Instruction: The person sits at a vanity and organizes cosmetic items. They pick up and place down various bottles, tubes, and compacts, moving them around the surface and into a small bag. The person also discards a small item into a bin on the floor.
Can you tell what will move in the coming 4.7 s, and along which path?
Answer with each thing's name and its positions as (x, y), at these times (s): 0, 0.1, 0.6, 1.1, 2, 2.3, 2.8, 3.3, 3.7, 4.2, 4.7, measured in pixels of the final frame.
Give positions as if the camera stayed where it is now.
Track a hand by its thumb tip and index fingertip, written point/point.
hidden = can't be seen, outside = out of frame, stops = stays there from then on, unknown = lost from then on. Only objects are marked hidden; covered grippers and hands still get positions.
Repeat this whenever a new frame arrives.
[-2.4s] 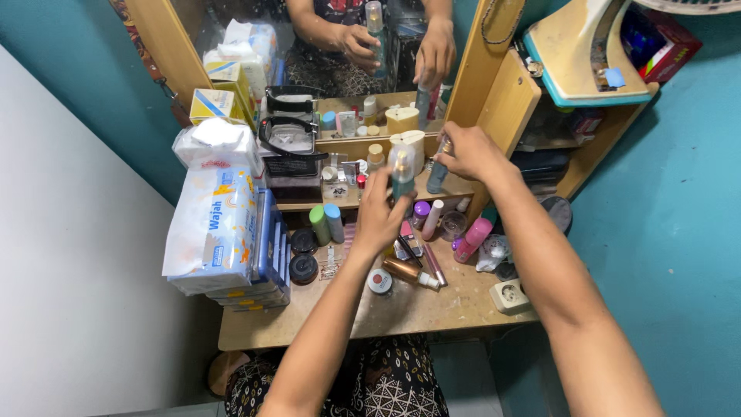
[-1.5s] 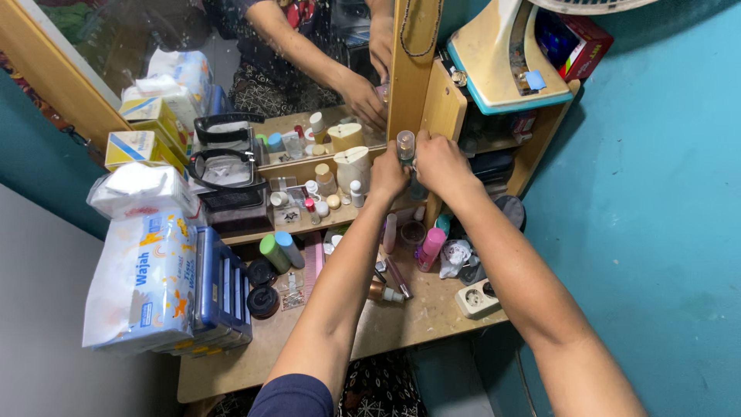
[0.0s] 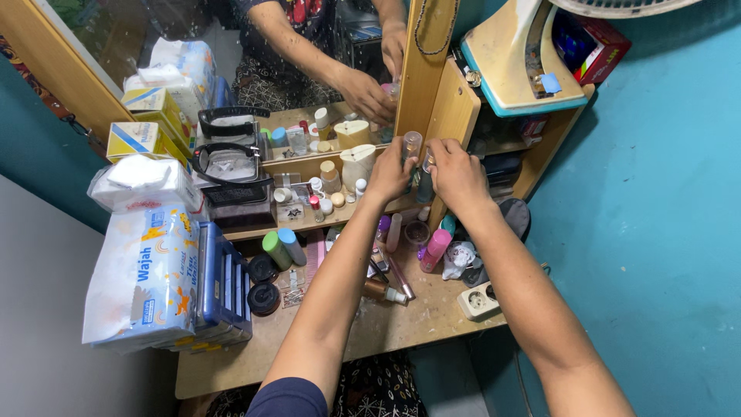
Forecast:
bronze pump bottle with white top: (382, 291) (382, 291) (382, 291) (382, 291) (382, 291) (382, 291) (382, 291) (383, 295) (384, 308) (332, 345) (308, 352)
left hand: (416, 157)/(407, 142) (418, 159)/(410, 143) (415, 169)/(397, 135) (406, 182)/(394, 149) (406, 185)/(393, 150) (406, 189)/(397, 151) (352, 296)/(350, 268) (339, 342)/(337, 314) (352, 353)/(335, 320) (336, 382)/(313, 351) (311, 400)/(290, 359)
right hand: (430, 169)/(429, 145) (429, 168)/(428, 144) (429, 177)/(429, 142) (429, 173)/(424, 142) (424, 177)/(436, 141) (442, 174)/(463, 147) (398, 301)/(404, 281) (395, 306)/(403, 295) (402, 298)/(410, 304) (356, 312)/(355, 319) (325, 323)/(308, 318)

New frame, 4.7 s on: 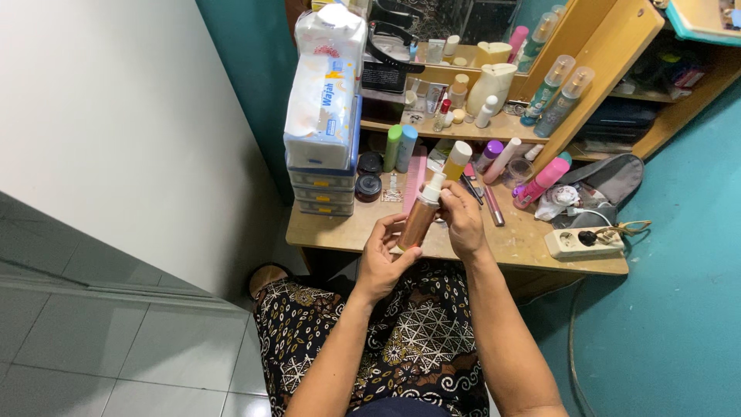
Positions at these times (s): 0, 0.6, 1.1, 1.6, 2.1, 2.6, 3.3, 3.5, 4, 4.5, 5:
bronze pump bottle with white top: (421, 215) (408, 217) (385, 221) (291, 256) (268, 271) (270, 250) (242, 246) (248, 253) (259, 257) hidden hidden
small black bin with copper swing lid: (267, 280) (267, 280) (267, 280) (267, 280) (267, 280) (267, 280) (265, 278) (267, 279) (274, 273) (270, 266) (279, 269)
left hand: (420, 250)/(406, 215) (413, 249)/(384, 213) (387, 248)/(364, 215) (295, 274)/(265, 247) (255, 283)/(242, 266) (290, 290)/(281, 275) (303, 282)/(284, 273) (302, 291)/(286, 277) (302, 296)/(289, 278) (293, 290)/(269, 275) (290, 288)/(267, 271)
right hand: (447, 192)/(428, 188) (419, 206)/(415, 179) (393, 215)/(391, 185) (307, 249)/(298, 232) (269, 270)/(269, 260) (274, 250)/(277, 244) (239, 247)/(239, 241) (248, 253)/(250, 246) (258, 253)/(257, 251) (268, 261)/(276, 251) (281, 257)/(289, 253)

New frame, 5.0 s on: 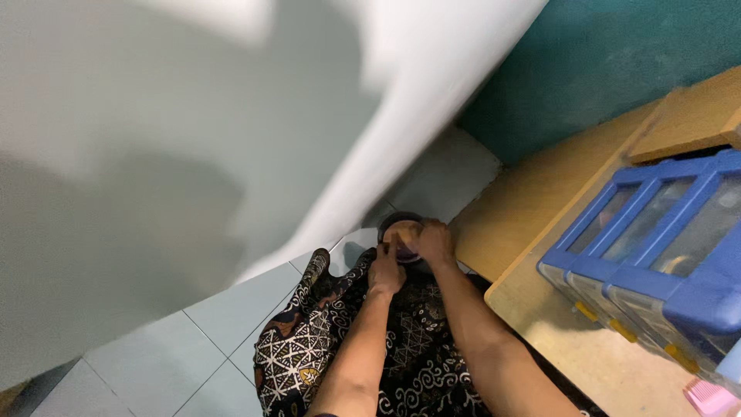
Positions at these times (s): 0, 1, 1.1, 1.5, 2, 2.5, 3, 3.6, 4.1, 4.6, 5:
small black bin with copper swing lid: (402, 236) (422, 274) stops
left hand: (399, 270)/(390, 233) (449, 307)/(447, 289) (488, 344)/(486, 326) outside outside outside outside outside outside outside outside
right hand: (414, 226)/(421, 225) (457, 331)/(454, 308) (497, 388)/(495, 355) outside outside outside outside outside outside outside outside

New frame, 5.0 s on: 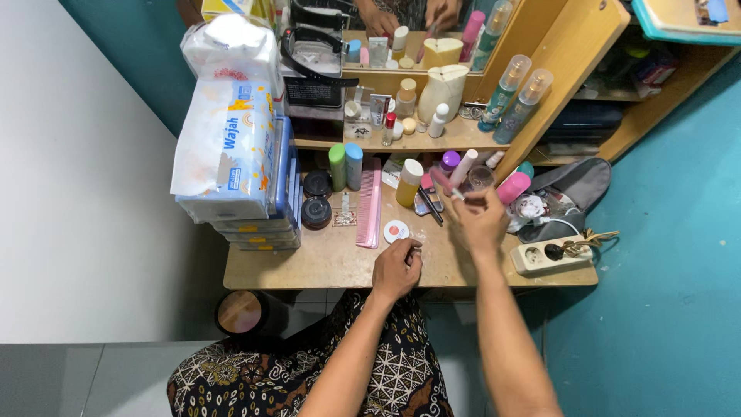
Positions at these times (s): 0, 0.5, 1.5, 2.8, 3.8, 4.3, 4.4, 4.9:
pink lip gloss tube: (447, 186) (430, 188) stops
round white compact with red dot: (396, 232) (396, 232) (398, 235) (350, 211) (345, 206) stops
crumpled white wrapper: (527, 210) (527, 210) (527, 210) (527, 210) (527, 210) (529, 209) (534, 207) (550, 199)
left hand: (417, 253)/(418, 245) (415, 253)/(416, 246) (376, 243)/(375, 233) (333, 245)/(332, 238) (360, 245)/(359, 236) (476, 260)/(474, 241) (480, 263)/(478, 242) (490, 258)/(489, 237)
right hand: (456, 196)/(468, 196) (434, 200)/(442, 202) (390, 243)/(403, 231) (345, 223)/(353, 205) (414, 231)/(422, 224) (519, 215)/(551, 194) (525, 213)/(560, 191) (554, 198)/(572, 190)

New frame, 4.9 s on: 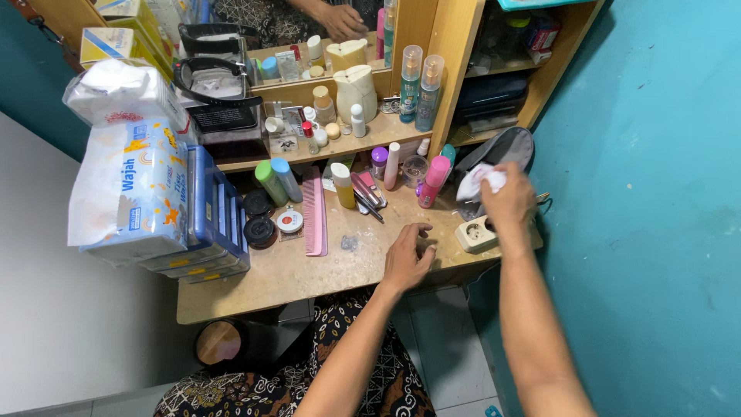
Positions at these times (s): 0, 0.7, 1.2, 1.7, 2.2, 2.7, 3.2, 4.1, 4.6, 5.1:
crumpled white wrapper: (480, 181) (489, 165) (502, 160) stops
grey fabric pouch: (504, 155) (504, 155) (504, 155) (504, 155) (494, 172) (495, 173) (504, 163) stops
white charging cable: (493, 196) (493, 196) (493, 196) (484, 197) (497, 205) (501, 213) (510, 182) stops
left hand: (432, 248)/(427, 228) (449, 244)/(443, 224) (442, 248)/(437, 228) (455, 239)/(448, 225) (463, 216)/(459, 207) (468, 198)/(477, 197) (472, 178)/(483, 172) (494, 224)/(497, 188) (487, 213)/(496, 175) (486, 220)/(489, 181)
right hand: (483, 179)/(498, 168) (497, 155)/(504, 150) (518, 164)/(517, 160) (494, 201)/(490, 194) (505, 209)/(501, 201) (514, 213)/(507, 210) (514, 199)/(518, 167) (538, 169)/(536, 152) (535, 180)/(531, 158) (514, 173)/(524, 170)

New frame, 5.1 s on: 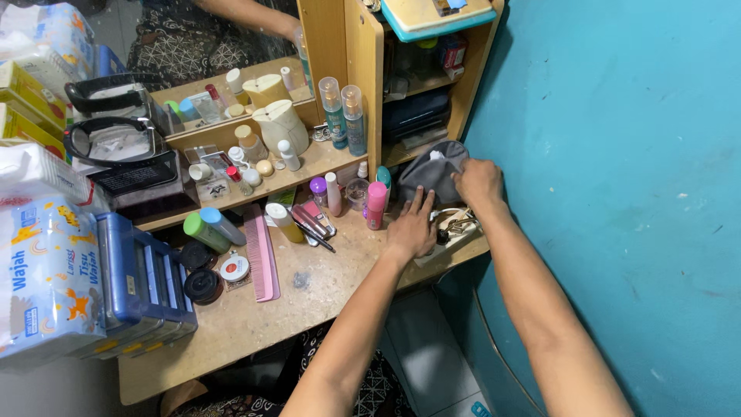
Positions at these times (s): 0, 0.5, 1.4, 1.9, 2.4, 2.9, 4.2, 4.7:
cream power strip: (449, 237) (448, 238) (442, 239) (426, 269) stops
bright pink spray bottle: (376, 205) (376, 205) (376, 205) (376, 205) (368, 197) (374, 201) (384, 189) (384, 189)
white bottle with teal cap: (383, 178) (383, 178) (383, 178) (383, 178) (385, 185) (403, 196) stops
small bottle with purple cap: (367, 213) (367, 213) (367, 213) hidden hidden hidden (369, 212) (360, 230)
left hand: (434, 227)/(431, 188) (430, 261)/(422, 224) (420, 251)/(407, 216) (393, 245)/(386, 219) (387, 236)/(378, 212) (377, 225)/(361, 213) (381, 239)/(374, 215) (371, 257)/(364, 232)
right hand: (453, 176)/(463, 171) (486, 178)/(485, 163) (460, 245)/(465, 231) (404, 213)/(405, 190) (389, 190)/(388, 178) (402, 190)/(403, 168) (403, 203)/(416, 173) (366, 234)/(364, 224)

